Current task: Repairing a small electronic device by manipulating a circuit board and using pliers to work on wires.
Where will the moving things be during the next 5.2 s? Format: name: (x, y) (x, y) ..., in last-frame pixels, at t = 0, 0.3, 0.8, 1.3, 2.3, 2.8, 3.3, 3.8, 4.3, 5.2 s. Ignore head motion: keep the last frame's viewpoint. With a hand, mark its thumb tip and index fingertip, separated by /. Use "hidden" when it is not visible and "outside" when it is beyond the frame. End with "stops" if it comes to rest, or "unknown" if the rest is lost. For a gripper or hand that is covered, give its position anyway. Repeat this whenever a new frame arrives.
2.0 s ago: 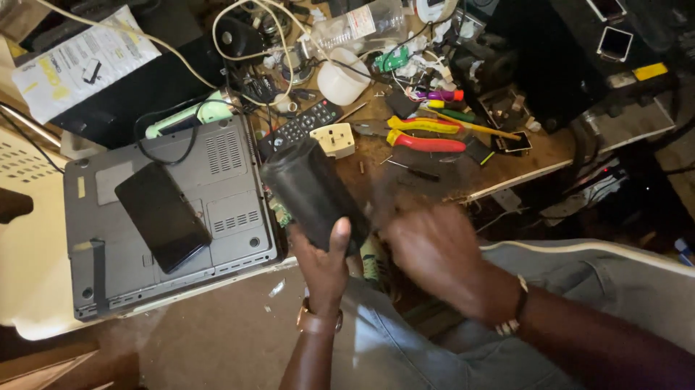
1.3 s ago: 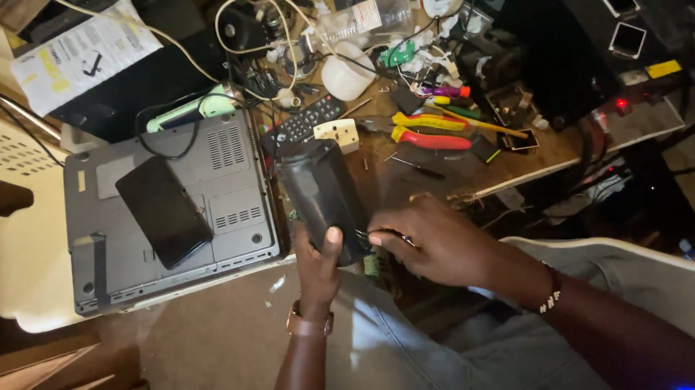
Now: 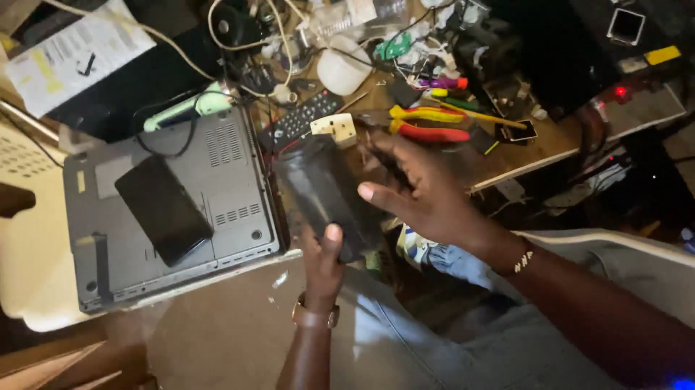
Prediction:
black portable speaker: (328, 198) (343, 204) (355, 213) (356, 225) (329, 206) (305, 204) (304, 205) (301, 204) (302, 202) (310, 199)
dark mesh speaker grille: (309, 200) (325, 209) (360, 210) (362, 227) (325, 195) (300, 191) (299, 190) (297, 191) (298, 188) (310, 187)
green circuit board: hidden hidden hidden hidden (349, 256) (339, 251) (342, 246) (342, 244) (343, 240) (342, 236)
black curved tweezers: (380, 157) (386, 176) (394, 160) (395, 177) (398, 206) (381, 201) (375, 208) (372, 202) (362, 211) (342, 228)
left hand: (333, 223)/(333, 200) (347, 236)/(348, 205) (328, 225)/(359, 217) (286, 205)/(371, 194) (338, 224)/(308, 191) (314, 215)/(296, 191) (318, 216)/(301, 198) (318, 223)/(302, 206) (318, 224)/(302, 209) (337, 202)/(310, 182)
right hand: (361, 198)/(364, 166) (353, 212)/(360, 162) (369, 205)/(369, 142) (377, 189)/(378, 157) (369, 172)/(362, 194) (381, 210)/(371, 200) (374, 214)/(375, 207) (377, 211)/(365, 200) (378, 216)/(362, 180) (353, 243)/(344, 227)

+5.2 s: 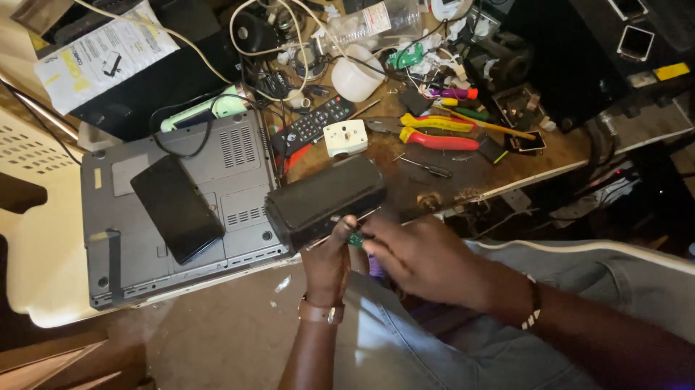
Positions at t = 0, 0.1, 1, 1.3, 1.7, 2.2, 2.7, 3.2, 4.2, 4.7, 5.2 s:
black portable speaker: (326, 202) (329, 203) (341, 212) (352, 221) (363, 212) (338, 192) (326, 164) stops
dark mesh speaker grille: (326, 190) (329, 191) (349, 192) (353, 171) (397, 145) (397, 130) (393, 138) stops
green circuit board: (356, 239) (357, 241) (363, 260) (369, 271) (374, 265) (344, 238) (328, 203) (338, 189) stops
red and yellow pliers: (422, 130) (422, 130) (422, 130) (422, 130) (422, 130) (422, 130) (422, 130) (422, 130) (422, 130) (470, 111) (453, 144)
black curved tweezers: (358, 231) (355, 240) hidden hidden (457, 128) (450, 134) (442, 129) hidden hidden hidden (368, 223)
left hand: (353, 205)/(326, 185) (356, 209)/(327, 187) (364, 231)/(343, 199) (376, 257)/(356, 214) (379, 239)/(357, 202) (343, 208)/(302, 185) (315, 205)/(285, 186) (338, 211)/(291, 187) (383, 226)/(389, 208) (383, 224)/(382, 206) (374, 232)/(373, 195)
right hand: (369, 246)/(360, 230) (364, 254)/(356, 239) (397, 188)/(389, 146) (410, 156)/(400, 178) (439, 125)/(432, 148) (435, 140)/(428, 140) (443, 136)/(430, 122) (436, 201)/(431, 192) (454, 158)/(439, 137) (472, 147)/(464, 119) (455, 167)/(419, 172)

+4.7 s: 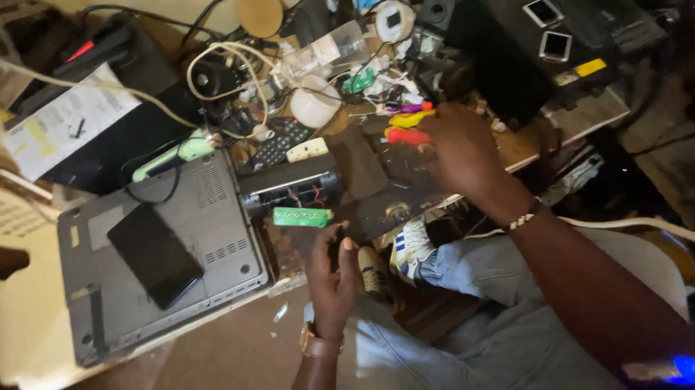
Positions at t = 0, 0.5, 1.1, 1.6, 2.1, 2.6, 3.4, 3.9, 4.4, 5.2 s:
red and yellow pliers: (408, 128) (375, 167) (307, 244) (301, 248) (301, 247) (299, 248) (355, 246) (373, 205) (388, 273) (374, 290)
black curved tweezers: hidden (332, 244) hidden hidden hidden hidden hidden (322, 240) (313, 254) (305, 256)
left hand: (346, 242)/(345, 225) (336, 252)/(335, 216) (316, 276)/(305, 213) (310, 268)/(305, 223) (307, 268)/(298, 222) (310, 268)/(299, 222) (345, 273)/(329, 279) (325, 250)/(329, 225) (302, 261)/(317, 242) (294, 257)/(309, 252)
right hand: (423, 157)/(411, 133) (390, 184)/(368, 190) (337, 281)/(341, 268) (497, 73)/(542, 24) (689, 31)/(625, 41) (681, 59)/(674, 55) (363, 276)/(344, 211) (395, 231)/(360, 199) (407, 302)/(363, 284) (380, 310)/(365, 321)

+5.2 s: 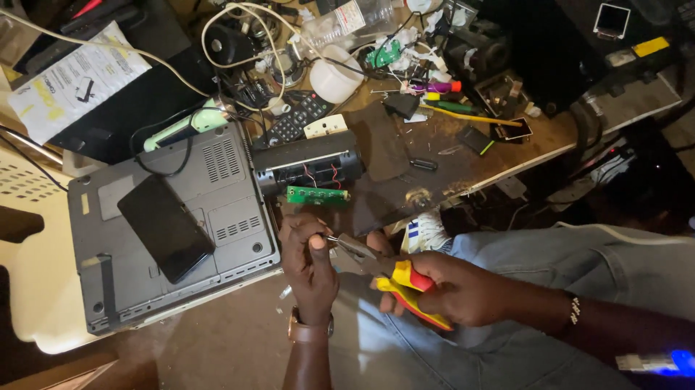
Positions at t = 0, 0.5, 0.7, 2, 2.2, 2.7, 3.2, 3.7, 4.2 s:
red and yellow pliers: (400, 280) (402, 278) (404, 276) (412, 252) (413, 247) (405, 226) (405, 225) (404, 226) (413, 232)
black curved tweezers: (327, 238) (326, 236) (329, 234) (349, 231) (344, 224) (335, 241) stops
left hand: (316, 239)/(330, 235) (316, 236)/(332, 240) (318, 236)/(333, 235) (340, 231)/(352, 235) (335, 225)/(348, 220) (336, 236)/(343, 228) (337, 240)/(346, 238) (339, 242)/(350, 240) (339, 237)/(353, 238)
right hand: (403, 300)/(385, 310) (402, 301)/(378, 296) (410, 302)/(381, 294) (436, 278)/(406, 268) (435, 267)/(394, 219) (421, 221)/(396, 195) (420, 220)/(393, 197) (423, 221)/(392, 198) (435, 243)/(397, 216)

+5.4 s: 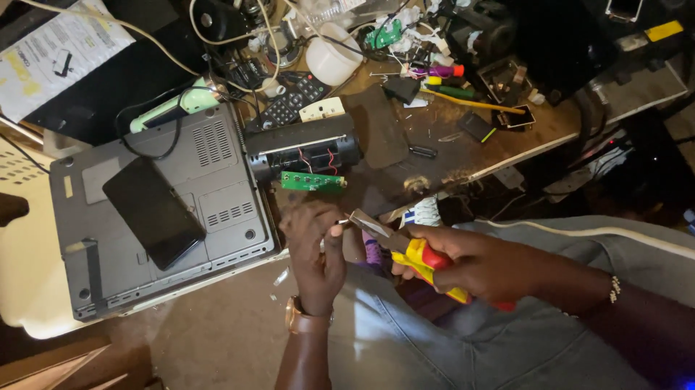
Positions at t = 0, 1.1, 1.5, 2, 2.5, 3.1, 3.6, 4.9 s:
red and yellow pliers: (413, 253) (418, 258) (420, 257) (419, 251) (406, 242) (412, 261) (408, 285) (407, 273)
black curved tweezers: (341, 222) (342, 232) (342, 230) (344, 225) (339, 210) (340, 224) (334, 244) (336, 231)
left hand: (335, 227)/(346, 221) (336, 231)/(351, 236) (338, 231)/(350, 237) (340, 226)/(352, 227) (329, 215)/(342, 209) (331, 225)/(350, 222) (326, 236)/(347, 239) (329, 227)/(346, 230)
right hand: (433, 281)/(386, 242) (441, 282)/(391, 260) (433, 280)/(394, 263) (429, 271)/(404, 258) (418, 268)/(394, 237) (445, 290)/(392, 277) (433, 303)/(395, 299) (423, 291)/(395, 290)

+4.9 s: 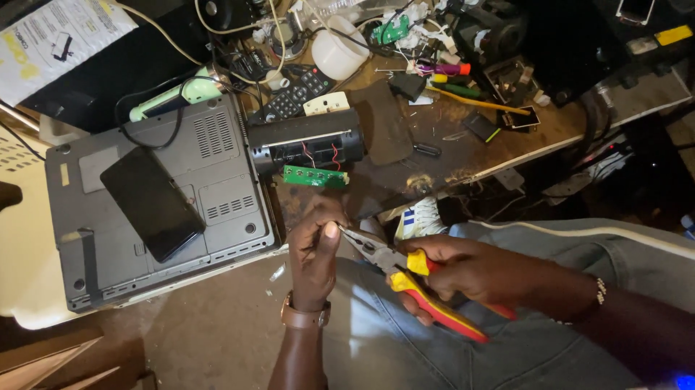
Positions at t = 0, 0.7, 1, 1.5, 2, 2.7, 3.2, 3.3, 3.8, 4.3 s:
red and yellow pliers: (412, 273) (421, 263) (424, 264) (418, 273) (405, 260) (420, 234) (419, 225) (421, 210) (432, 197) (429, 204)
black curved tweezers: (341, 229) (349, 227) (350, 237) (345, 243) (337, 222) (329, 203) (335, 201) (347, 204) (378, 218) (342, 226)
left hand: (335, 225)/(350, 228) (337, 215)/(359, 226) (340, 221)/(344, 250) (337, 227)/(343, 247) (331, 212)/(333, 230) (327, 208)/(345, 201) (333, 209)/(348, 190) (340, 213)/(354, 191) (389, 225)/(388, 200) (372, 226)/(384, 230)
right hand: (428, 291)/(399, 290) (442, 280)/(406, 276) (448, 279)/(415, 271) (437, 293)/(397, 286) (413, 275)/(391, 266) (433, 262)/(402, 231) (422, 254)/(393, 234) (417, 239)/(395, 219) (406, 215)/(408, 209) (403, 228)/(410, 220)

